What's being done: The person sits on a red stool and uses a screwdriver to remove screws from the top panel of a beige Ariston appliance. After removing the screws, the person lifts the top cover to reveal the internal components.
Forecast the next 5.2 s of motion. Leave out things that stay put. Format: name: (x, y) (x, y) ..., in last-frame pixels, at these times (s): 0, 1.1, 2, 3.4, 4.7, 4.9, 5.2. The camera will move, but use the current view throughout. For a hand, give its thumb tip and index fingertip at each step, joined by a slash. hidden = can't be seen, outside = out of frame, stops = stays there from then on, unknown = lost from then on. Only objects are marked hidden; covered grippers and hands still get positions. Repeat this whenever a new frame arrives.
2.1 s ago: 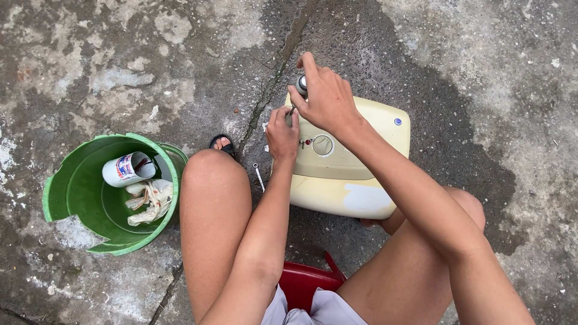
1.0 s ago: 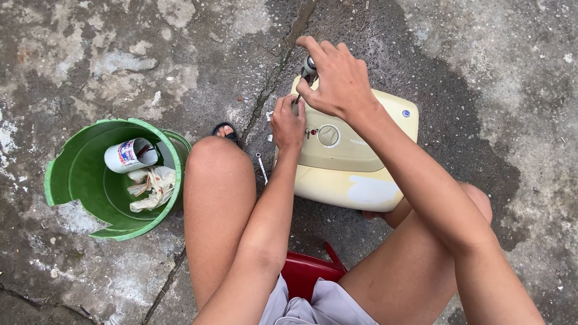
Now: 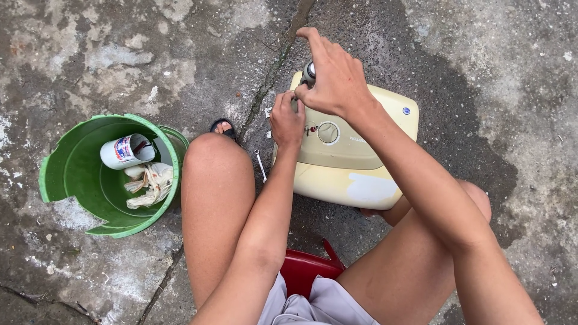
grey and navy screwdriver: (308, 78) (306, 82) (307, 77) (310, 79) (363, 86) (360, 84) (358, 82)
left hand: (299, 101)/(295, 95) (301, 98)/(296, 95) (302, 98)/(297, 94) (303, 98)/(298, 96) (327, 118)/(325, 114) (324, 116)/(321, 114) (323, 114)/(319, 113)
right hand: (304, 85)/(301, 37) (292, 60)/(324, 55) (301, 76)/(304, 49) (302, 79)/(305, 46) (358, 59)/(382, 37) (354, 59)/(377, 38) (351, 58)/(374, 35)

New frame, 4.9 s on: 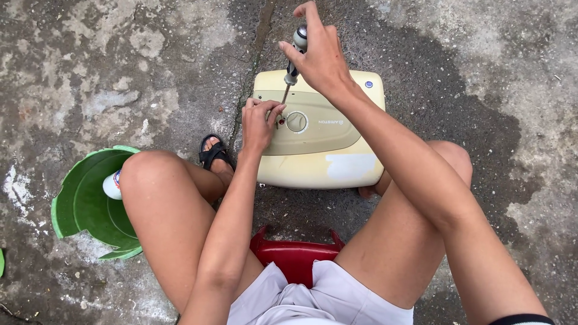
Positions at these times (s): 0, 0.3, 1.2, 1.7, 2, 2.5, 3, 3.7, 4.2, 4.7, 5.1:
grey and navy screwdriver: (294, 67) (291, 65) (330, 92) (358, 86) (367, 83) (364, 84) (367, 84) (321, 105) (334, 102) (335, 93) (339, 92)
small metal screw: (282, 107) (282, 106) (303, 99) hidden hidden hidden hidden hidden (294, 87) (303, 92) (304, 98)
small metal screw: (277, 125) (277, 125) hidden hidden hidden hidden (271, 115) (306, 79) (295, 69) (304, 78) (306, 86)
left hand: (284, 106)/(283, 105) (282, 105)/(280, 106) (304, 99)/(291, 106) (287, 115)/(273, 108) (289, 119)/(278, 114) (277, 118)/(279, 116) (272, 101)/(271, 110) (307, 85)/(301, 82) (294, 69)/(303, 76) (302, 76)/(314, 79) (305, 78)/(314, 84)
right hand: (281, 45)/(294, 21) (278, 45)/(290, 19) (362, 63)/(340, 82) (387, 47)/(359, 67) (396, 44)/(367, 65) (394, 43)/(368, 66) (390, 39)/(369, 63) (319, 59)/(313, 84) (318, 62)/(326, 72) (310, 68)/(329, 68) (307, 73)/(333, 63)

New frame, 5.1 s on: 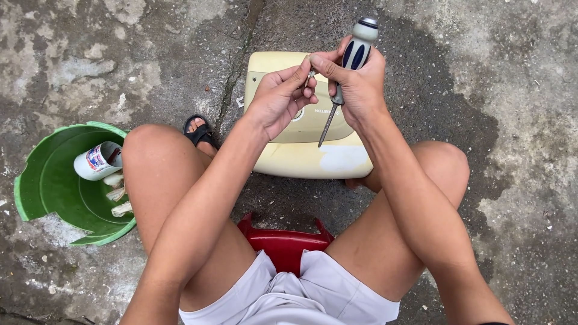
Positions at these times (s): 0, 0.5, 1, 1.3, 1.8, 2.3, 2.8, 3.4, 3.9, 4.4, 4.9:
grey and navy screwdriver: (344, 81) (340, 86) (317, 92) (320, 91) (357, 95) (376, 103) (367, 111) (392, 86) (440, 71) (433, 79) (429, 77)
beige Ariston cover panel with dial: (305, 115) (305, 115) (305, 115) (305, 115) (301, 110) (300, 99) (280, 76) (304, 36) (321, 34) (316, 32) (309, 30)
small metal screw: (306, 85) (294, 91) hidden hidden hidden hidden hidden hidden hidden hidden hidden
small metal screw: (311, 72) (289, 72) hidden hidden hidden hidden hidden hidden hidden hidden hidden
left hand: (310, 64)/(317, 70) (291, 61)/(295, 70) (278, 67)/(300, 71) (264, 64)/(266, 82) (260, 99)/(246, 108) (258, 86)/(243, 95) (238, 48)/(223, 61) outside/(212, 13) outside/(223, 33) outside/(194, 42) outside/(179, 40)
right hand: (313, 58)/(341, 50) (302, 74)/(331, 64) (278, 97)/(295, 81) (280, 85)/(301, 84) (350, 42)/(354, 64) (372, 49)/(374, 67) (354, 74)/(359, 78) (375, 49)/(389, 56) (395, 57)/(419, 55) (388, 66)/(410, 65) (384, 65)/(402, 67)

